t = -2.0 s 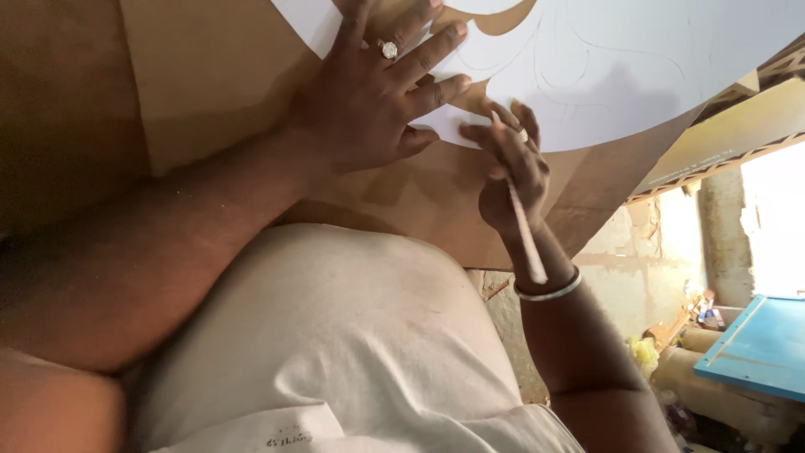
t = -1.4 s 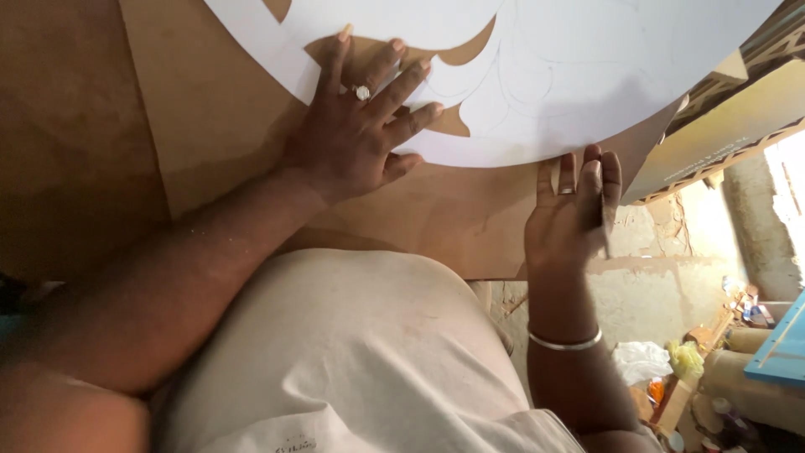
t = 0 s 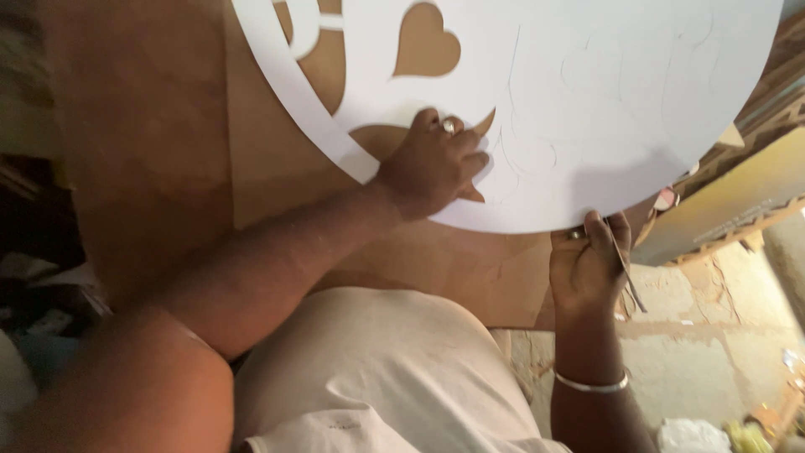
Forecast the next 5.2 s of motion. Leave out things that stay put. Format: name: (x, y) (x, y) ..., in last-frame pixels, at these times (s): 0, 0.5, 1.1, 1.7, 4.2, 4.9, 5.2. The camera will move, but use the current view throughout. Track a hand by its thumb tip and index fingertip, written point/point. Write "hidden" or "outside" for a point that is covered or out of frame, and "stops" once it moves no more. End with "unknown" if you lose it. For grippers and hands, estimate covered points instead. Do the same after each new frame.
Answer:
round white paper stencil with heart cutouts: (528, 76) outside (533, 11) (429, 63) (428, 54) (450, 53) (464, 44)
flat metal cutting blade: (624, 267) (577, 268) (602, 250) (622, 214) hidden (534, 234) (535, 236)
left hand: (477, 200)/(476, 162) (451, 194)/(455, 169) (423, 228)/(438, 193) (424, 240)/(443, 208) (105, 12)/outside outside outside
right hand: (591, 214)/(597, 206) (554, 226)/(560, 211) (576, 209)/(579, 207) (601, 178)/(603, 169) (523, 228)/(522, 211) (536, 222)/(542, 208) (535, 223)/(545, 208)

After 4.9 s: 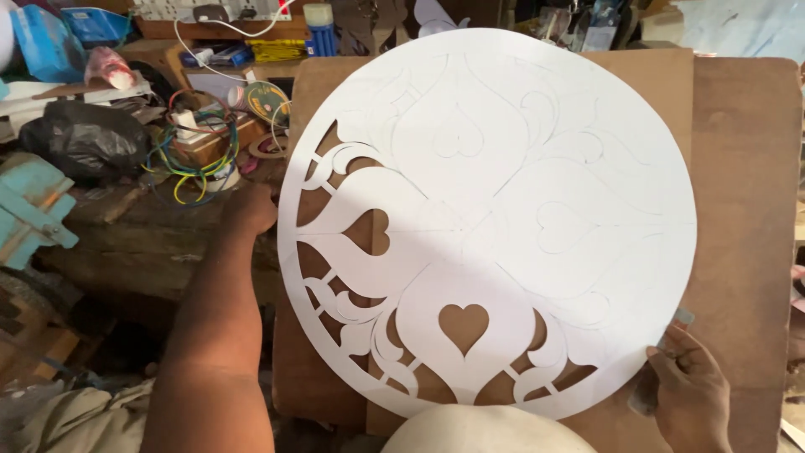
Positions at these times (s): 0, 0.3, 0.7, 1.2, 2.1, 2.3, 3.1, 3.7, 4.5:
round white paper stencil with heart cutouts: (481, 226) (480, 224) (467, 232) (395, 244) (276, 271) stops
flat metal cutting blade: (659, 362) (658, 364) (652, 360) (593, 306) (564, 321) (567, 321) (574, 329) (578, 357) (587, 337)
small reddish-brown sandpaper piece: hidden hidden hidden (269, 157) (541, 306) (544, 306) (533, 289) (534, 287) (535, 296)
left hand: (271, 203)/(268, 198) (272, 203)/(275, 197) (259, 194)/(259, 176) (265, 171)/(256, 162) (544, 325)/(542, 316) (538, 317)/(538, 305) (525, 294)/(531, 261) (522, 322)/(532, 276) (537, 332)/(528, 304)
right hand: (655, 347)/(662, 330) (651, 349)/(663, 330) (643, 348)/(656, 319) (585, 313)/(592, 279) (549, 317)/(542, 317) (549, 318)/(545, 318) (574, 319)/(586, 283) (562, 354)/(573, 313) (579, 351)/(589, 310)

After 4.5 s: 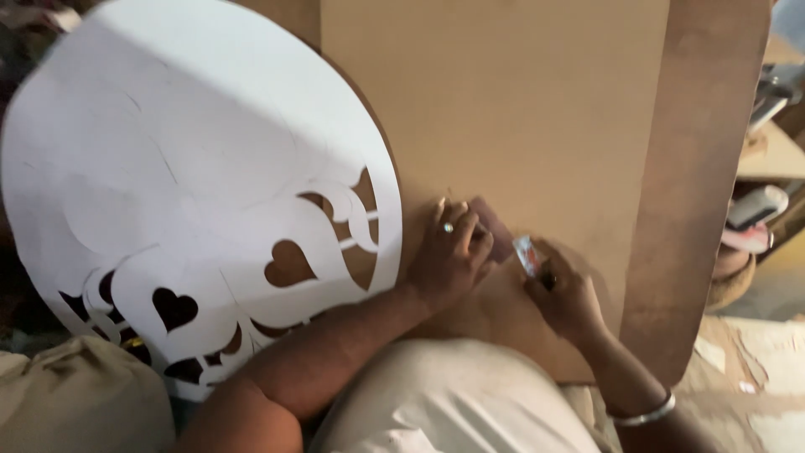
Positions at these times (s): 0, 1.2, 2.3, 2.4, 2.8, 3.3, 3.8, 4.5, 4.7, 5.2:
flat metal cutting blade: (535, 267) (533, 255) (516, 239) (516, 238) (508, 243) (513, 237) (543, 211) (535, 213) stops
small reddish-brown sandpaper piece: (491, 229) (503, 217) (508, 224) (510, 222) (510, 220) (508, 223) (508, 227) stops
left hand: (490, 264)/(483, 236) (482, 245)/(509, 216) (495, 236)/(519, 212) (495, 237)/(517, 211) (495, 235)/(514, 209) (497, 222)/(519, 203) (498, 222)/(517, 206) (494, 230)/(513, 205) (495, 226)/(516, 197) (492, 225)/(514, 198)
right hand: (527, 280)/(537, 242) (536, 269)/(534, 232) (530, 261)/(519, 237) (529, 259)/(518, 236) (530, 258)/(515, 243) (545, 249)/(526, 227) (546, 243)/(532, 220) (542, 250)/(528, 230) stops

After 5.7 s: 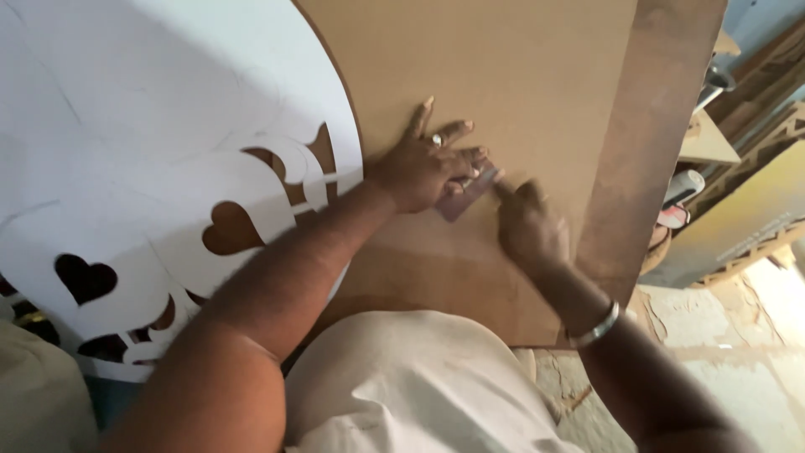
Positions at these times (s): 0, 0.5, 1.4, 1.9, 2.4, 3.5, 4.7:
flat metal cutting blade: (493, 180) (489, 191) (483, 197) (481, 190) (481, 194) (460, 205) (493, 220)
right hand: (502, 206)/(489, 186) (499, 220)/(488, 202) (500, 220)/(487, 196) (504, 210)/(489, 189) (495, 216)/(482, 194) (477, 225)/(465, 204) (498, 224)/(499, 204)

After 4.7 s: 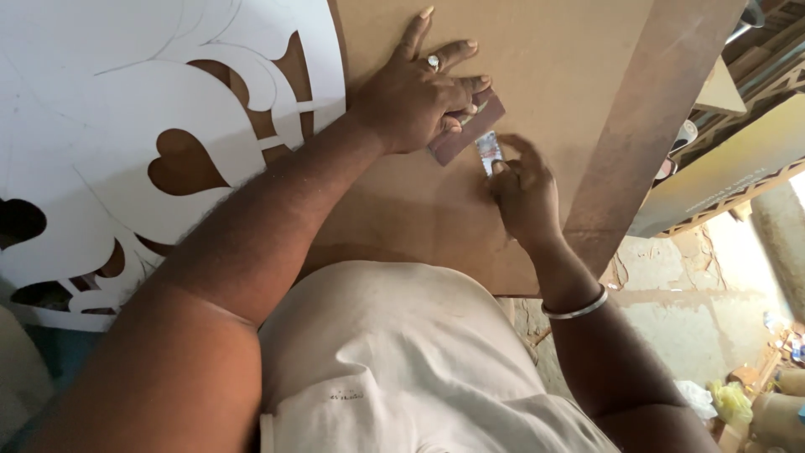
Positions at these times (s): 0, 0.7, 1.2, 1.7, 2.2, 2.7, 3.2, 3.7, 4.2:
flat metal cutting blade: (493, 164) (494, 125) (496, 123) (497, 120) (496, 120) (502, 118) (497, 121) (488, 127) (489, 124)
right hand: (498, 168)/(500, 145) (490, 158)/(484, 131) (494, 161)/(490, 135) (499, 164)/(491, 140) (497, 164)/(489, 138) (502, 161)/(494, 137) (498, 166)/(489, 143) stops

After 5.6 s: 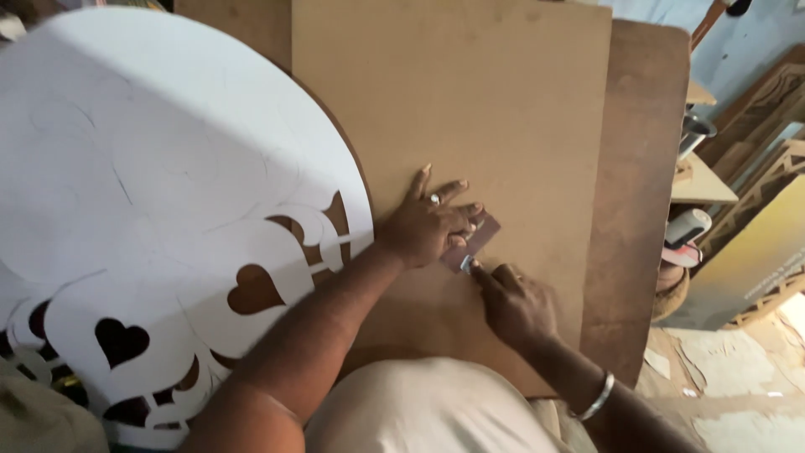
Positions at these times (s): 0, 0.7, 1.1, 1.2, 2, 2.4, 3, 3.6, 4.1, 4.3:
flat metal cutting blade: (469, 266) (486, 245) (483, 248) (496, 237) (494, 242) (461, 272) (488, 247) (491, 244) stops
right hand: (493, 283)/(481, 265) (496, 279)/(484, 257) (501, 270)/(490, 252) (501, 272)/(491, 256) (502, 272)/(489, 256) (488, 285)/(475, 270) (498, 280)/(487, 259) (507, 273)/(507, 263) (507, 273)/(496, 253) (520, 259)/(517, 249)

